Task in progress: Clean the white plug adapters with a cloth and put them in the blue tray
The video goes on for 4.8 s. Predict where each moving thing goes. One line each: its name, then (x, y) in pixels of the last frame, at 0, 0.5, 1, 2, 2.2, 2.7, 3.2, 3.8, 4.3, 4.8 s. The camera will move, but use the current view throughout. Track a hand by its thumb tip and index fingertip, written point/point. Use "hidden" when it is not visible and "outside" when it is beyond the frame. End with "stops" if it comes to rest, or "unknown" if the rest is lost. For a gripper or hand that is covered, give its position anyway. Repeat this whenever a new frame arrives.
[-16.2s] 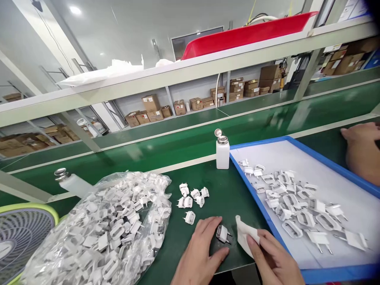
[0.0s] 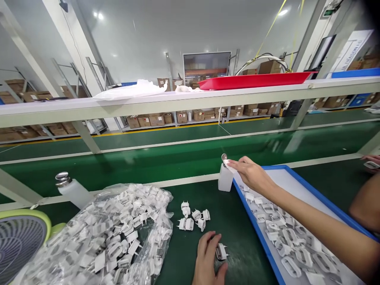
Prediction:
white cleaning cloth: (229, 165) (229, 167) (230, 167) (249, 248) (231, 240) (226, 249) (234, 263) (232, 261) (225, 246) (238, 266)
left hand: (218, 266)/(221, 236) (217, 262)/(217, 239) (217, 261)/(216, 241) (221, 255)/(222, 240) (221, 255)/(224, 244) (219, 256)/(224, 245) (219, 256)/(223, 245) (219, 257)/(223, 246) (218, 257)/(225, 245) (222, 255)/(225, 241)
right hand: (237, 170)/(226, 165) (236, 170)/(226, 165) (238, 169)/(227, 165) (253, 247)/(245, 250) (241, 255)/(228, 240) (239, 268)/(219, 243) outside/(227, 253) (239, 277)/(222, 257) (235, 258)/(218, 247) (250, 284)/(232, 260)

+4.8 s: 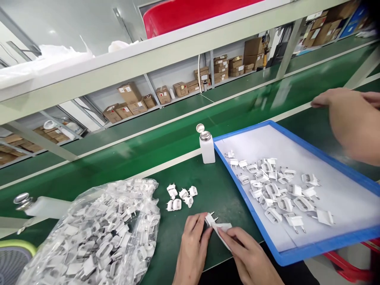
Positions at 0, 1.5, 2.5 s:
white cleaning cloth: (223, 233) (227, 240) (230, 243)
white plug adapter: (210, 220) (216, 226) (215, 228)
left hand: (207, 227)/(210, 213) (212, 242)/(215, 225) (219, 238)/(216, 226)
right hand: (235, 244)/(216, 230) (226, 237)/(222, 233) (229, 239)/(222, 233)

